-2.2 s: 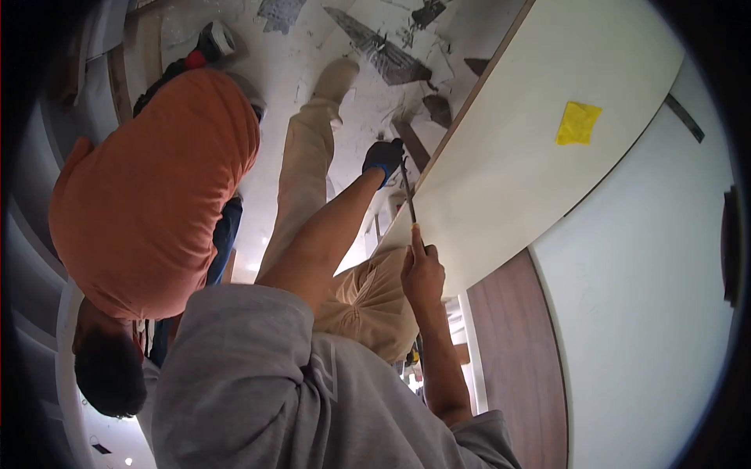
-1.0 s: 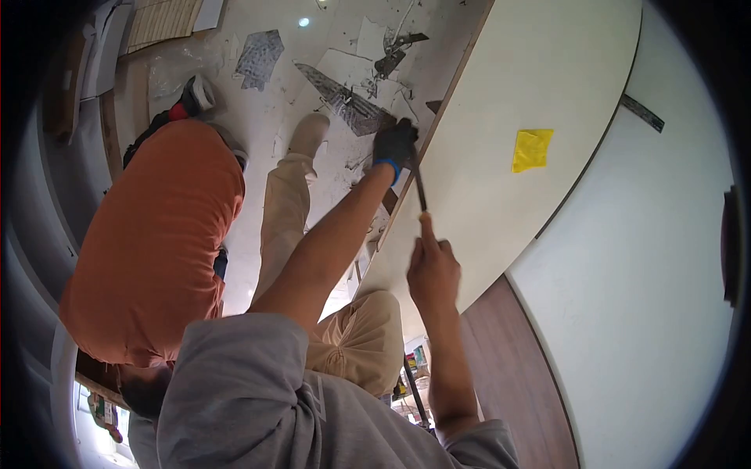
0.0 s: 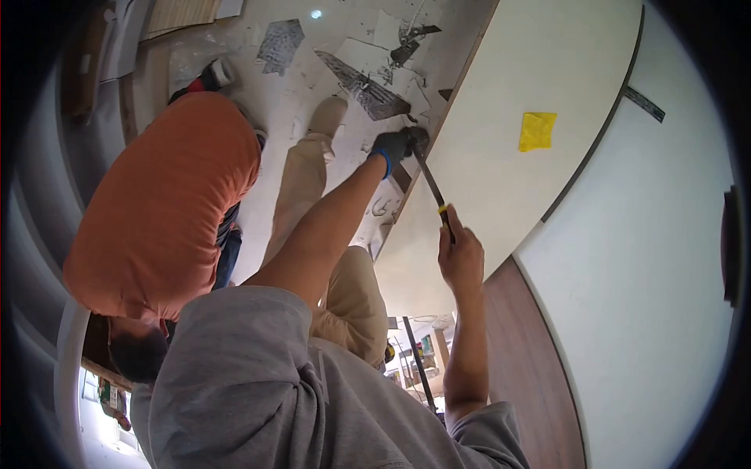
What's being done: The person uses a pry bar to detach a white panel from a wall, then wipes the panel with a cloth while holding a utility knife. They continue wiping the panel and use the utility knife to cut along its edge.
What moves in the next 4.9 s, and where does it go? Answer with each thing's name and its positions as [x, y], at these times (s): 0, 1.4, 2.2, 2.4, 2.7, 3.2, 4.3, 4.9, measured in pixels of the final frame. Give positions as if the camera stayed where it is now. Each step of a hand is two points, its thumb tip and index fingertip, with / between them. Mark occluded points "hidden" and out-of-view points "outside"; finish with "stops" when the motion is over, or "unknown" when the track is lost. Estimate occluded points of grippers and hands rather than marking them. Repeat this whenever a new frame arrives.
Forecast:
metal file with black and yellow handle: [437, 193] [397, 254] [391, 264] [387, 272] [392, 266] [394, 251] [444, 284] [442, 294]
left hand: [409, 126]/[414, 140] [391, 188]/[393, 194] [381, 199]/[384, 204] [379, 212]/[380, 217] [383, 198]/[390, 205] [392, 186]/[392, 192] [365, 224]/[362, 223] [350, 240]/[341, 230]
right hand: [444, 228]/[448, 207] [393, 291]/[398, 274] [385, 300]/[390, 284] [381, 304]/[388, 288] [388, 299]/[394, 285] [389, 291]/[396, 273] [449, 310]/[454, 297] [446, 305]/[451, 299]

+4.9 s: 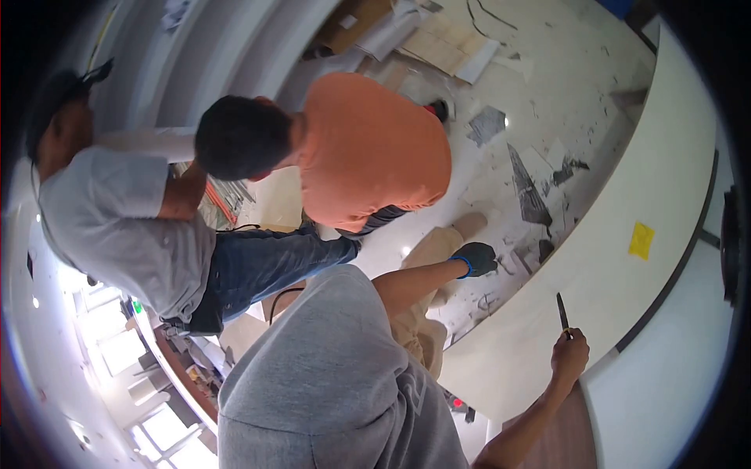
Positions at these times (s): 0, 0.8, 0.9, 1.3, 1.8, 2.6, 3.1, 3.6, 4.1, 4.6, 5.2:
metal file with black and yellow handle: [564, 321] [468, 336] [467, 336] [477, 326] [507, 315] [523, 303] [522, 297] [522, 296] [527, 297] [519, 300] [510, 309]
left hand: [497, 267]/[488, 262] [486, 297]/[481, 307] [485, 296]/[481, 303] [492, 289]/[492, 289] [504, 276]/[503, 273] [526, 268]/[528, 265] [528, 263]/[526, 266] [523, 270]/[525, 268] [528, 270]/[528, 271] [521, 278]/[523, 266] [516, 282]/[515, 271]
right hand: [566, 332]/[569, 331] [461, 362]/[473, 351] [461, 361]/[474, 351] [463, 355]/[475, 342] [490, 342]/[508, 327] [514, 323]/[526, 310] [515, 311]/[525, 300] [516, 309]/[526, 297] [518, 318]/[529, 304] [513, 314]/[523, 302] [502, 324]/[513, 314]

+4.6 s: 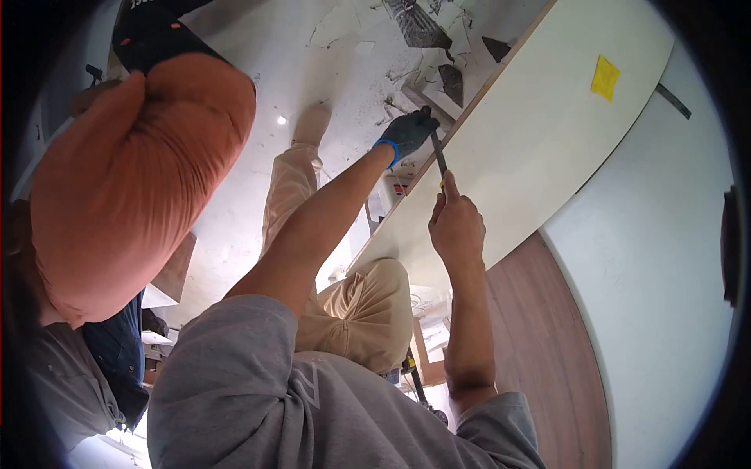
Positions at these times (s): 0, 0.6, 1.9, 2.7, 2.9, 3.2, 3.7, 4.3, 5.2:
metal file with black and yellow handle: [442, 165] [433, 182] [415, 218] [388, 225] [401, 247] [388, 232] [394, 225] [442, 191] [463, 183]
left hand: [434, 128]/[431, 109] [429, 137]/[421, 119] [414, 166]/[410, 155] [392, 183]/[392, 181] [396, 204]/[391, 198] [385, 180]/[377, 172] [384, 167]/[386, 181] [431, 143]/[425, 136] [438, 146]/[436, 130]
right hand: [444, 200]/[454, 175] [431, 217]/[442, 194] [410, 259]/[423, 233] [385, 258]/[396, 237] [393, 285]/[406, 261] [387, 263]/[397, 242] [392, 264]/[403, 239] [440, 230]/[451, 202] [465, 221]/[472, 195]

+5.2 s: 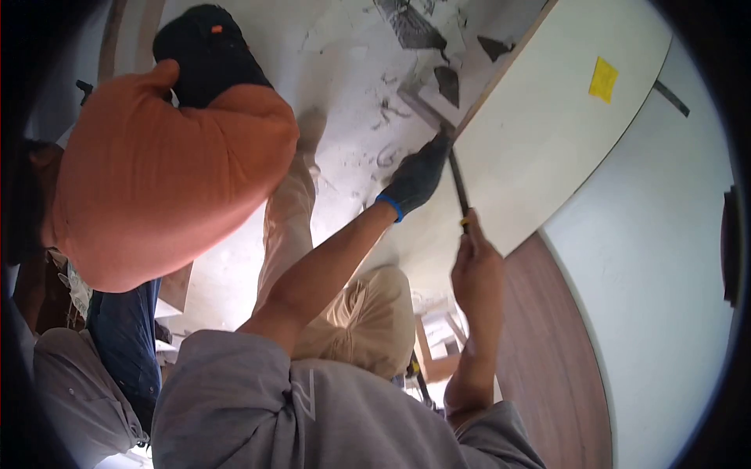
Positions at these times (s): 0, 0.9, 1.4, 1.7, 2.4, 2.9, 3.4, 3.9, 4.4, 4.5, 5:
metal file with black and yellow handle: [462, 196] [457, 188] [452, 196] [480, 142] [518, 114] [445, 199] [441, 207] [444, 207] [462, 179] [450, 183] [458, 185]
left hand: [437, 158]/[434, 140] [433, 148]/[431, 128] [429, 168]/[436, 144] [460, 111]/[461, 95] [509, 77]/[507, 74] [428, 178]/[432, 156] [422, 186]/[425, 161] [427, 185]/[429, 162] [440, 148]/[437, 122] [436, 140]/[434, 126] [441, 138]/[434, 129]
right hand: [464, 237]/[471, 210] [453, 230]/[466, 201] [454, 235]/[462, 209] [488, 173]/[492, 154] [521, 147]/[526, 131] [448, 236]/[456, 213] [448, 240]/[452, 220] [451, 248]/[454, 227] [459, 222]/[471, 196] [447, 227]/[458, 201] [452, 228]/[463, 201]

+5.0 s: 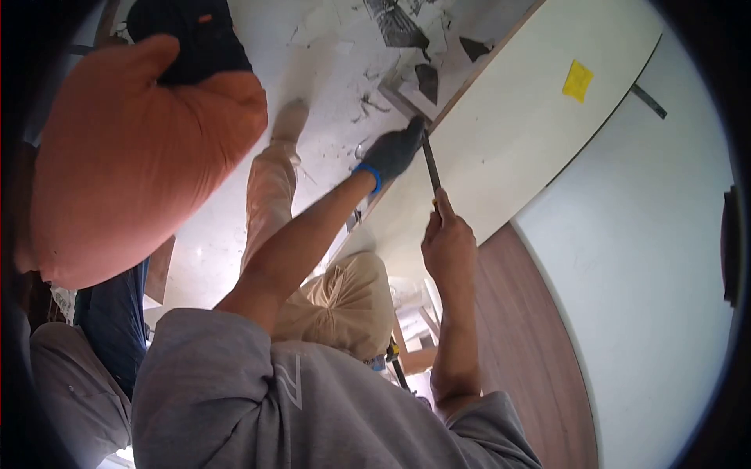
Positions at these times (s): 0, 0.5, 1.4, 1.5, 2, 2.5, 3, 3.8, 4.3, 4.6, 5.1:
metal file with black and yellow handle: [434, 177] [425, 173] [385, 186] [394, 189] [382, 241] [370, 252] [356, 248] [354, 266] [345, 267] [347, 272] [336, 269]
left hand: [420, 134]/[413, 125] [412, 123]/[407, 128] [383, 133]/[376, 159] [384, 138]/[378, 171] [379, 188]/[378, 197] [372, 215]/[361, 209] [362, 210]/[355, 202] [352, 237]/[362, 221] [349, 238]/[350, 220] [346, 245]/[351, 227] [337, 239]/[344, 226]
right hand: [428, 216]/[438, 191] [425, 207]/[433, 185] [389, 206]/[394, 187] [398, 221]/[403, 200] [379, 280]/[390, 257] [362, 281]/[374, 262] [349, 274]/[359, 257] [346, 294]/[357, 277] [338, 292]/[347, 275] [340, 298]/[350, 282] [331, 295]/[339, 279]

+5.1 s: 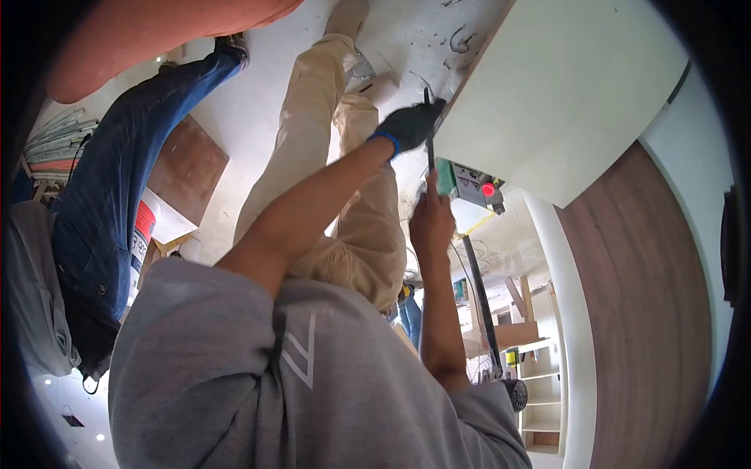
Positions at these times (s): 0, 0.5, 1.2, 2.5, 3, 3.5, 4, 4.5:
metal file with black and yellow handle: [431, 158] [475, 147] [470, 143] [505, 209] [493, 211] [512, 270] [520, 224] [581, 151]
left hand: [432, 116]/[442, 101] [422, 113]/[420, 118] [463, 62]/[448, 92] [458, 12]/[433, 40] outside [626, 235]/[614, 192] [659, 95]/[649, 57] unknown
right hand: [422, 196]/[435, 171] [469, 199]/[484, 169] [458, 193]/[474, 161] [480, 249]/[508, 228] [487, 241]/[492, 231] [483, 294]/[470, 277] [495, 240]/[480, 244] [552, 197]/[536, 188]

